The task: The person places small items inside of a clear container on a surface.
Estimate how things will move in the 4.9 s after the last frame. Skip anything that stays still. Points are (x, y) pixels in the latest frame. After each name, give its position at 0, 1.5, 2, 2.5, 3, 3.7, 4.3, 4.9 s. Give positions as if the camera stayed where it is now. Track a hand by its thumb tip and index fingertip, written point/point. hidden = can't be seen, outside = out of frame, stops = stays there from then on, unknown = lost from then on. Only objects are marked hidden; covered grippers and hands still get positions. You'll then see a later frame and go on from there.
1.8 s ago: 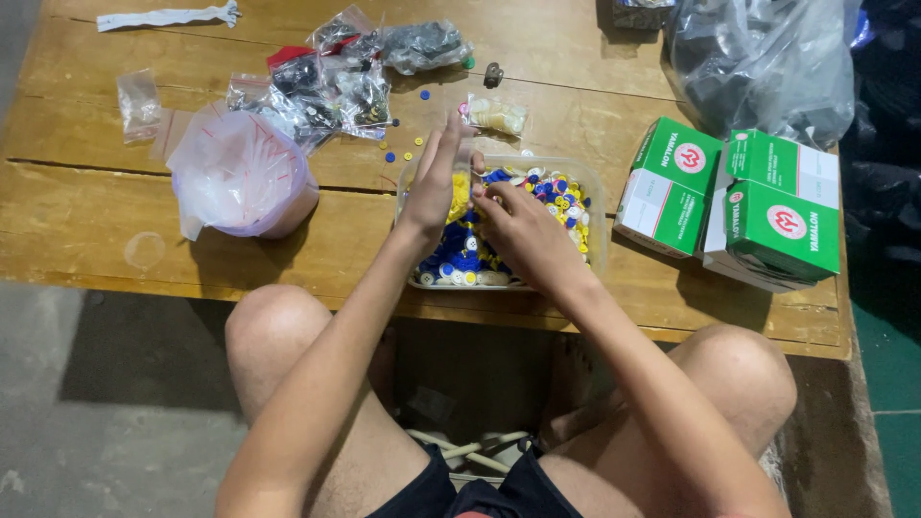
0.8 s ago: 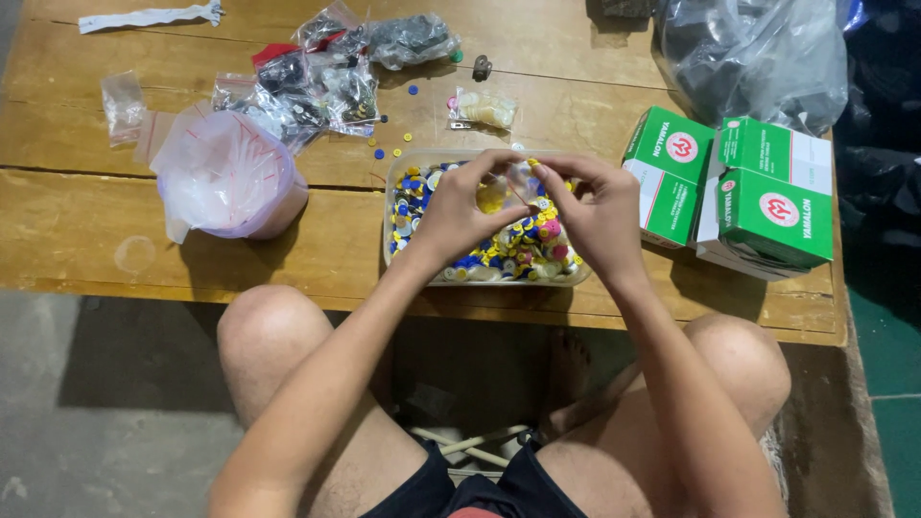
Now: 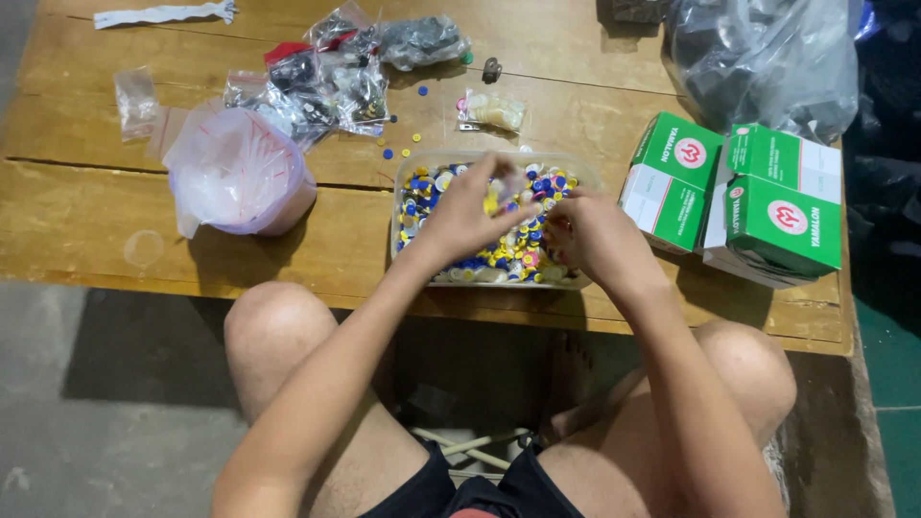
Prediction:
small clear zip bag of yellow buttons: (498, 196) (497, 196) (498, 195) (499, 196) (501, 197) (471, 185) (480, 175) (485, 179)
yellow button: hidden (529, 198) (539, 182) (544, 169) (522, 190) hidden hidden hidden
left hand: (538, 209)/(520, 172) (522, 205)/(524, 171) (533, 207)/(535, 168) (536, 205)/(536, 170) (536, 219)/(534, 183) (468, 133)/(476, 137) (509, 164)/(488, 133) (506, 178)/(506, 153)
right hand: (560, 235)/(551, 228) (531, 215)/(526, 209) (538, 192)/(537, 182) (541, 183)/(540, 171) (530, 195)/(522, 187) (552, 226)/(549, 227) (532, 237)/(528, 228) (526, 241)/(522, 230)

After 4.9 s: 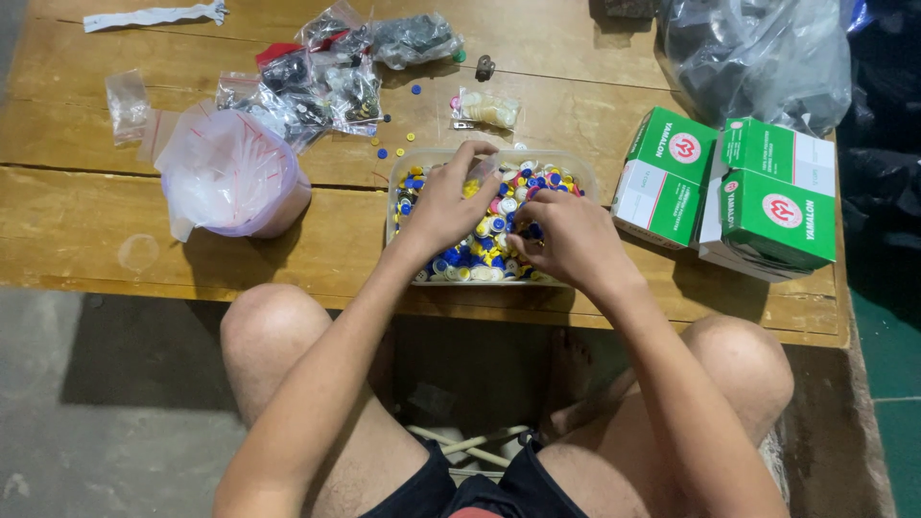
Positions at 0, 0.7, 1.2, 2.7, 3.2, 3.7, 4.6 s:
small clear zip bag of yellow buttons: (478, 178) (465, 162) (452, 175) (493, 202) (502, 190) (473, 166) (469, 160)
left hand: (499, 178)/(499, 152) (485, 153)/(477, 142) (430, 122)/(461, 128) (513, 170)/(522, 139) (539, 208)/(526, 154) (453, 120)/(487, 127) (503, 153)/(471, 131)
right hand: (521, 240)/(517, 229) (513, 223)/(507, 217) (469, 218)/(463, 207) (545, 167)/(534, 158) (533, 170)/(524, 159) (535, 199)/(543, 178) (506, 234)/(501, 217)

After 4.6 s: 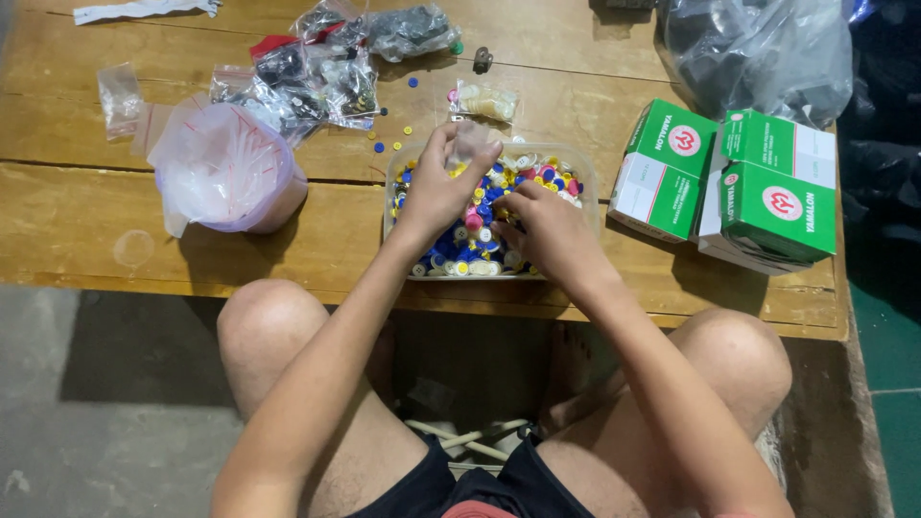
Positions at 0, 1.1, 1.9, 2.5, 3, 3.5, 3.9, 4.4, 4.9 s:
small clear zip bag of yellow buttons: (465, 154) (489, 173) (497, 183) (488, 172) (467, 163) stops
yellow button: hidden (529, 167) (532, 162) (549, 154) hidden hidden hidden hidden hidden
left hand: (500, 146)/(467, 124) (523, 188)/(514, 128) (523, 205)/(526, 146) (523, 181)/(508, 131) (453, 119)/(481, 123) (454, 120)/(478, 121) (460, 122)/(483, 126) (467, 124)/(486, 129) (468, 126)/(486, 131)
right hand: (504, 229)/(498, 211) (529, 174)/(531, 158) (527, 169)/(538, 152) (551, 159)/(550, 148) (525, 202)/(516, 184) (509, 201)/(507, 189) (528, 196)/(519, 185) (520, 215)/(506, 210) (516, 209)/(511, 203)

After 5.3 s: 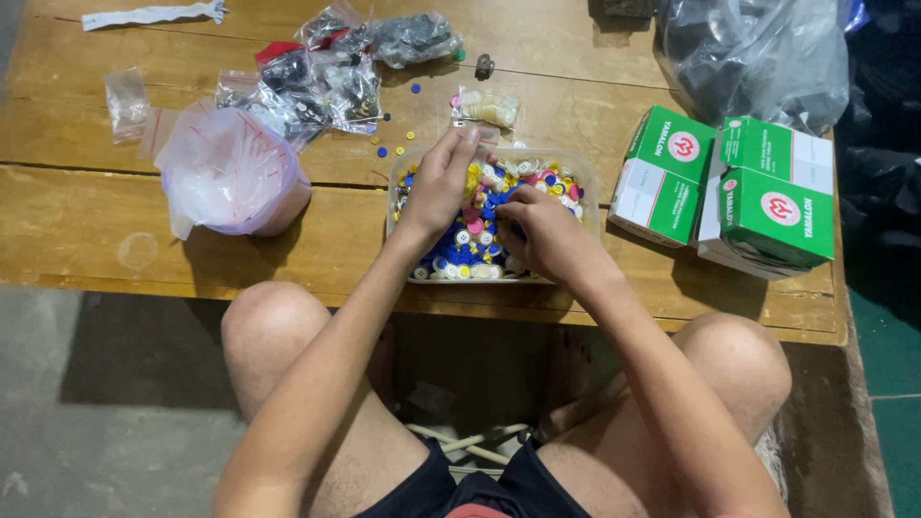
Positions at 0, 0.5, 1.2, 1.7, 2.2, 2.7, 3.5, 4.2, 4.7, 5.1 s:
small clear zip bag of yellow buttons: (476, 164) (474, 165) (480, 168) (505, 180) (500, 179) (495, 182) (453, 156) (456, 151) stops
yellow button: hidden hidden (527, 165) (546, 156) hidden hidden hidden hidden hidden hidden
left hand: (474, 131)/(492, 136) (504, 162)/(496, 137) (514, 172)/(512, 144) (527, 173)/(534, 164) (533, 181)/(536, 171) (530, 173)/(539, 166) (475, 131)/(465, 126) (473, 129)/(452, 119) stops
right hand: (501, 237)/(493, 218) (512, 201)/(505, 188) (528, 166)/(522, 156) (554, 162)/(545, 143) (545, 176)/(523, 162) (536, 181)/(520, 166) (500, 222)/(501, 198) (530, 211)/(528, 205) (468, 226)/(468, 215) (476, 228)/(476, 225)

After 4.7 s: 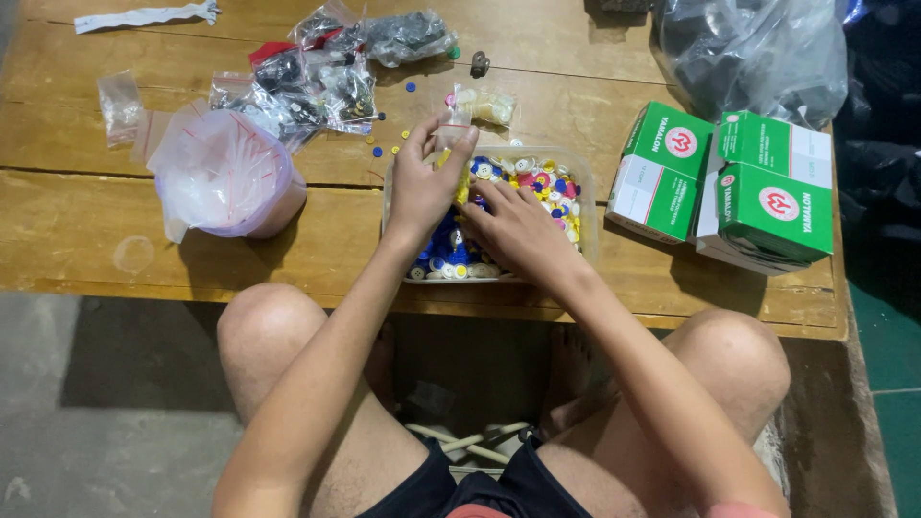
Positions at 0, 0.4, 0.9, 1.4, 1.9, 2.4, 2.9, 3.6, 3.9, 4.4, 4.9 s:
small clear zip bag of yellow buttons: (456, 151) (453, 146) (472, 164) (489, 181) (491, 178) (473, 161) stops
pinch of yellow and blue buttons: hidden hidden (522, 177) (530, 163) (528, 155) hidden hidden hidden hidden hidden hidden
left hand: (465, 132)/(440, 116) (468, 130)/(447, 115) (506, 164)/(479, 129) (513, 197)/(513, 152) (518, 196)/(517, 139) (469, 121)/(483, 127) (466, 124)/(480, 134) stops
right hand: (465, 225)/(464, 213) (473, 227)/(472, 224) (523, 181)/(515, 164) (529, 168)/(523, 151) (534, 156)/(523, 138) (512, 228)/(504, 196) (509, 207)/(501, 192) (529, 200)/(516, 180) (480, 230)/(477, 228) (487, 227)/(482, 223) (478, 224)/(482, 226)

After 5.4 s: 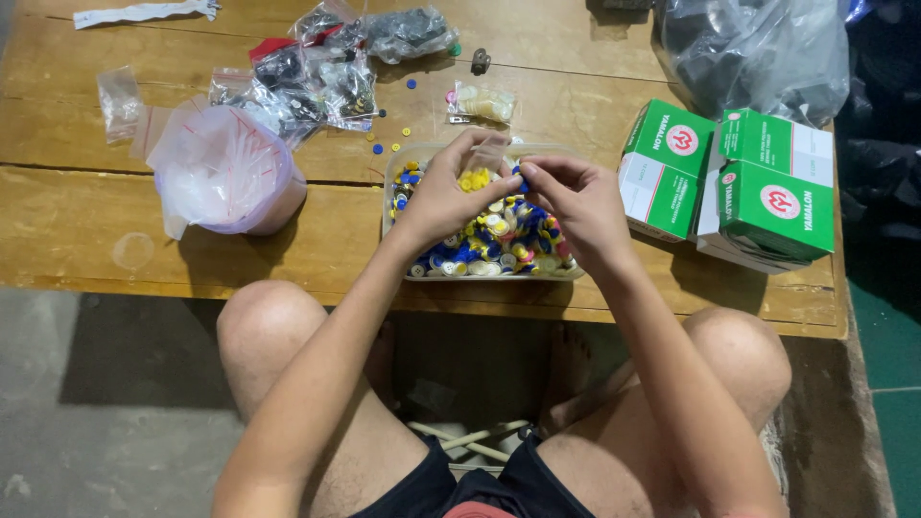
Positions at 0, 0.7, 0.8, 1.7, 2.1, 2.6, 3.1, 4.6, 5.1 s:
small clear zip bag of yellow buttons: (481, 168) (471, 161) (471, 161) (469, 162) (489, 192) (497, 196) (480, 177) (451, 159) (455, 161)
pinch of yellow and blue buttons: (518, 170) (519, 160) (518, 162) (537, 170) (532, 173) hidden hidden hidden hidden
left hand: (515, 183)/(508, 133) (503, 171)/(497, 125) (501, 170)/(494, 125) (509, 167)/(498, 129) (516, 210)/(509, 178) (519, 216)/(514, 179) (493, 140)/(501, 144) (431, 115)/(461, 113) (438, 119)/(468, 118)
right hand: (522, 167)/(524, 161) (520, 163)/(519, 150) (517, 162)/(515, 152) (542, 157)/(531, 151) (564, 184)/(561, 129) (541, 177)/(531, 133) (546, 176)/(553, 159) (508, 230)/(500, 208) (526, 205)/(517, 198)

